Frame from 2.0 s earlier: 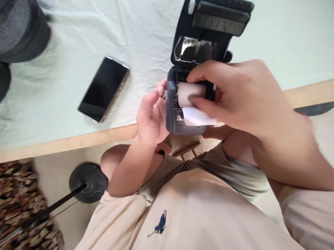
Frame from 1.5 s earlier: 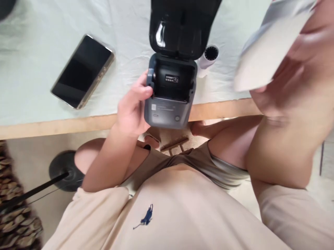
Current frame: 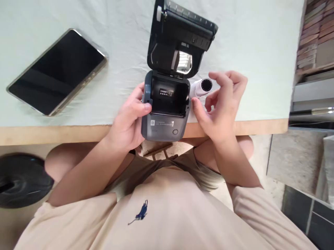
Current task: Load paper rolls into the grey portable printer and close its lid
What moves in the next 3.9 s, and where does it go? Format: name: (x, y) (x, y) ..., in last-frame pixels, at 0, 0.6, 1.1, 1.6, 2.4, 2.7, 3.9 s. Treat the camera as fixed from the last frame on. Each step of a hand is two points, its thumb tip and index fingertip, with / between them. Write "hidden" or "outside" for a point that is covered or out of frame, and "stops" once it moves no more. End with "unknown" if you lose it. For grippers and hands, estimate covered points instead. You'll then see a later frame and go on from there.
grey portable printer: (168, 97) (161, 100) (165, 105) (166, 109) (167, 106) (162, 112) (163, 112)
paper roll with wide black core: (201, 87) (212, 93) (194, 99) (174, 105) (168, 115) (166, 129) (169, 107)
left hand: (151, 101)/(157, 78) (145, 101)/(152, 94) (152, 108)/(153, 90) (154, 106)/(156, 91) (164, 129)/(155, 88) (156, 122)/(154, 90) (136, 91)/(153, 96)
right hand: (193, 102)/(201, 79) (215, 99)/(209, 79) unknown

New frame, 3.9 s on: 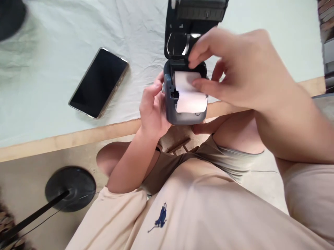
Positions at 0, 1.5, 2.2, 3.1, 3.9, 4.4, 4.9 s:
grey portable printer: (186, 87) (187, 83) (185, 88) (183, 86) (184, 95) stops
paper roll with narrow core: hidden hidden (189, 83) (187, 94) (187, 116) (184, 111) (180, 100)
paper roll with wide black core: (188, 85) (216, 77) stops
left hand: (163, 71)/(174, 76) (155, 70)/(178, 64) (173, 78)/(176, 71) (188, 106)/(153, 61) (165, 81)/(173, 71) (167, 81)/(172, 68) (172, 83)/(175, 76)

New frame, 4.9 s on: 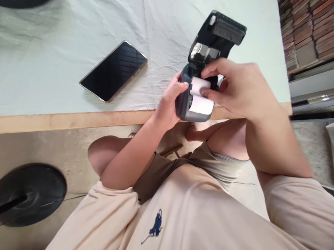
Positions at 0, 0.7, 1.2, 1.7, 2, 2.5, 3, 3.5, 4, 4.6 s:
grey portable printer: (197, 89) (199, 86) (200, 83) (200, 83) (200, 84) (199, 84) (199, 83) (197, 83) (200, 84) (200, 90)
paper roll with narrow core: (200, 89) (256, 65) (240, 63) stops
paper roll with wide black core: (225, 80) (225, 80) (225, 80) (240, 75) (242, 77) (240, 74) (211, 81) (205, 81) (204, 91) (203, 104)
left hand: (191, 79)/(192, 74) (190, 79)/(192, 76) (194, 72)/(193, 76) (188, 75)/(195, 75) (187, 75)/(194, 76) (186, 77)/(193, 75) (194, 78)/(193, 71) (197, 83)/(192, 76) (201, 97)/(192, 75) (183, 74)/(192, 66)
right hand: (202, 92)/(199, 81) (245, 64)/(253, 61) (241, 75)/(250, 61) (222, 86)/(236, 63) (242, 81)/(235, 66) (235, 79)/(242, 62) (208, 93)/(202, 84) (204, 98)/(192, 99) (235, 60)/(245, 26) (201, 92)/(201, 76)

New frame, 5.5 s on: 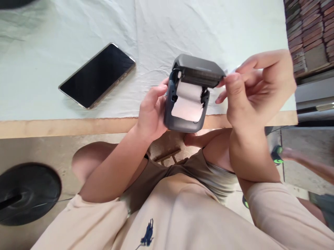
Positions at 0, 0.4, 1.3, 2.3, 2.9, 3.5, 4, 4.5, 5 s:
grey portable printer: (189, 94) (188, 94) (185, 90) (182, 87) (182, 89) (188, 93) (185, 91) (189, 92) (187, 98)
paper roll with narrow core: (232, 73) (232, 73) (232, 73) (235, 71) (237, 62) (195, 89) (187, 96) (190, 101) (188, 114)
paper roll with wide black core: (189, 96) (191, 96) (259, 54) (209, 86) stops
left hand: (169, 79)/(170, 88) (173, 79)/(183, 81) (157, 68)/(176, 70) (146, 64)/(174, 67) (175, 82)/(174, 80) (187, 95)/(178, 76) (180, 85)/(178, 77) (191, 109)/(179, 76) (171, 78)/(181, 79)
right hand: (227, 75)/(233, 79) (202, 90)/(201, 86) (249, 67)/(249, 52) (224, 80)/(241, 48) (215, 88)/outside (193, 94)/(190, 89) (188, 102)/(187, 103) (221, 73)/(241, 20) (190, 102)/(187, 84)

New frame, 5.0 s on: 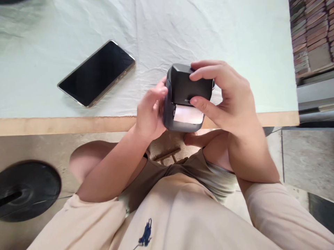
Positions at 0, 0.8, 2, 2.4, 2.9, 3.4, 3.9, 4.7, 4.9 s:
grey portable printer: (188, 97) (187, 96) (187, 92) (182, 86) (179, 84) (180, 85) (181, 84) (186, 91) (187, 92)
paper roll with narrow core: (188, 114) (188, 111) hidden (252, 63) (232, 72) stops
paper roll with wide black core: (213, 84) (213, 84) (213, 84) (213, 84) (209, 84) (228, 69) (226, 81) (205, 81) (199, 85)
left hand: (172, 76)/(181, 77) (171, 78)/(176, 86) (179, 85)/(183, 85) (162, 78)/(176, 82) (155, 69)/(174, 71) (158, 78)/(174, 83) (155, 66)/(173, 75) (183, 85)/(181, 80) (183, 85)/(182, 81)
right hand: (191, 101)/(188, 83) (195, 104)/(201, 80) unknown

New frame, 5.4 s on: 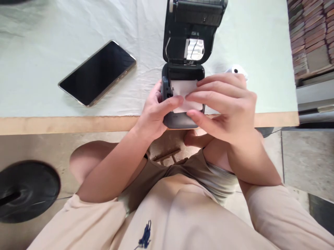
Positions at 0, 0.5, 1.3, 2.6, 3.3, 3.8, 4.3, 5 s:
grey portable printer: (184, 89) (189, 90) (188, 97) (188, 92) (177, 83) (178, 84) (185, 89) (183, 89)
paper roll with narrow core: (235, 72) (235, 72) (235, 72) (235, 72) (235, 72) (229, 75) (237, 66) (182, 98)
paper roll with wide black core: (184, 94) (190, 100) (188, 116) (271, 56) (207, 86) (209, 85) (209, 85) hidden
left hand: (185, 91)/(181, 85) (189, 109)/(174, 70) (169, 81)/(170, 90) (176, 82)/(182, 86) (155, 72)/(170, 72) (157, 69)/(173, 64) (174, 82)/(179, 82) (179, 86)/(177, 84)
right hand: (186, 107)/(182, 96) (233, 66)/(245, 12) (195, 95)/(193, 69) (249, 72)/(259, 35) (199, 97)/(205, 80) (216, 80)/(229, 68) (224, 81)/(234, 46) (188, 106)/(186, 110)

